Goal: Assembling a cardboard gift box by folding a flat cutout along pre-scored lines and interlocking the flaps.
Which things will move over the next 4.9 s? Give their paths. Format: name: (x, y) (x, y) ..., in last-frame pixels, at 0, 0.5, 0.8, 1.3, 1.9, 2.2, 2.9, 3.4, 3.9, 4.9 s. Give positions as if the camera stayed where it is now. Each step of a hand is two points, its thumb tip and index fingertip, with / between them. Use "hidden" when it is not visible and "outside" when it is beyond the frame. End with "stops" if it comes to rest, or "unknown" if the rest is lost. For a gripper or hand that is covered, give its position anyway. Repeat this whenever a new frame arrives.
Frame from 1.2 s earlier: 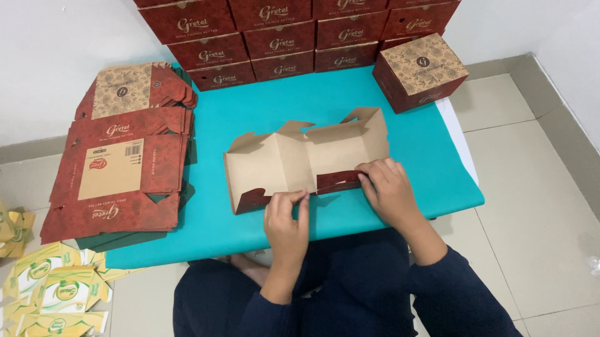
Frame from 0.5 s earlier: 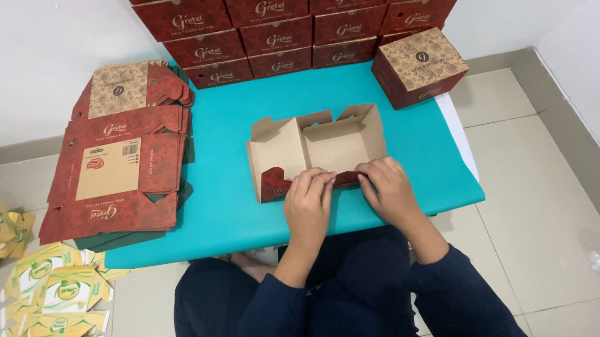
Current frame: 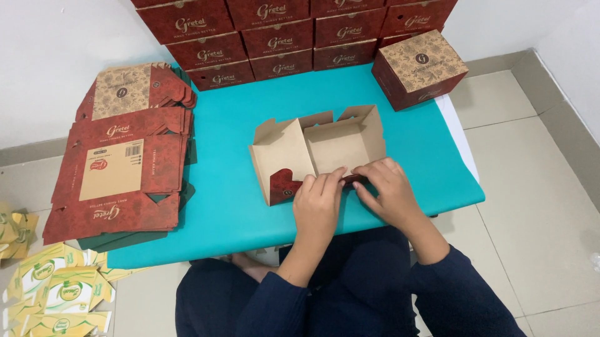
red and tan cardboard gift box: (319, 155) (315, 150) (312, 148) (302, 140) (319, 132) (318, 129) (318, 129) (319, 130) (319, 130) (317, 124)
left hand: (341, 178)/(345, 170) (342, 183)/(347, 177) (318, 184)/(320, 185) (339, 203)/(325, 171) (297, 195)/(303, 162) (306, 181)/(308, 169) (307, 183)/(301, 177) (305, 180)/(302, 175) (303, 173)/(297, 175) (317, 171)/(310, 173)
right hand: (353, 183)/(353, 171) (352, 184)/(350, 178) (380, 145)/(378, 127) (340, 198)/(331, 182) (334, 168)/(330, 159) (335, 162)/(330, 158) (326, 162)/(322, 161) (324, 169)/(311, 160) (324, 168)/(311, 158) (321, 174)/(313, 162)

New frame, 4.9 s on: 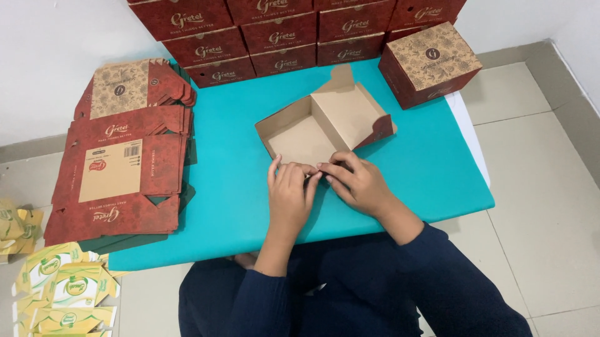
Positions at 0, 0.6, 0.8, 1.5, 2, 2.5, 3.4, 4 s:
red and tan cardboard gift box: (323, 124) (311, 150) (313, 154) (314, 157) (314, 158) (310, 151) (313, 172) (315, 171)
left hand: (323, 174)/(315, 175) (266, 165)/(261, 145) (282, 181)/(271, 150) (279, 187)/(267, 156) (268, 161)/(262, 139) (253, 142)/(257, 119) (275, 169)/(265, 137) (274, 198)/(275, 160)
right hand: (327, 176)/(318, 163) (345, 170)/(336, 162) (349, 166)/(335, 143) (344, 156)/(342, 138) (370, 117)/(365, 120) (359, 105)/(350, 93) (353, 163)/(344, 130) (362, 182)/(346, 150)

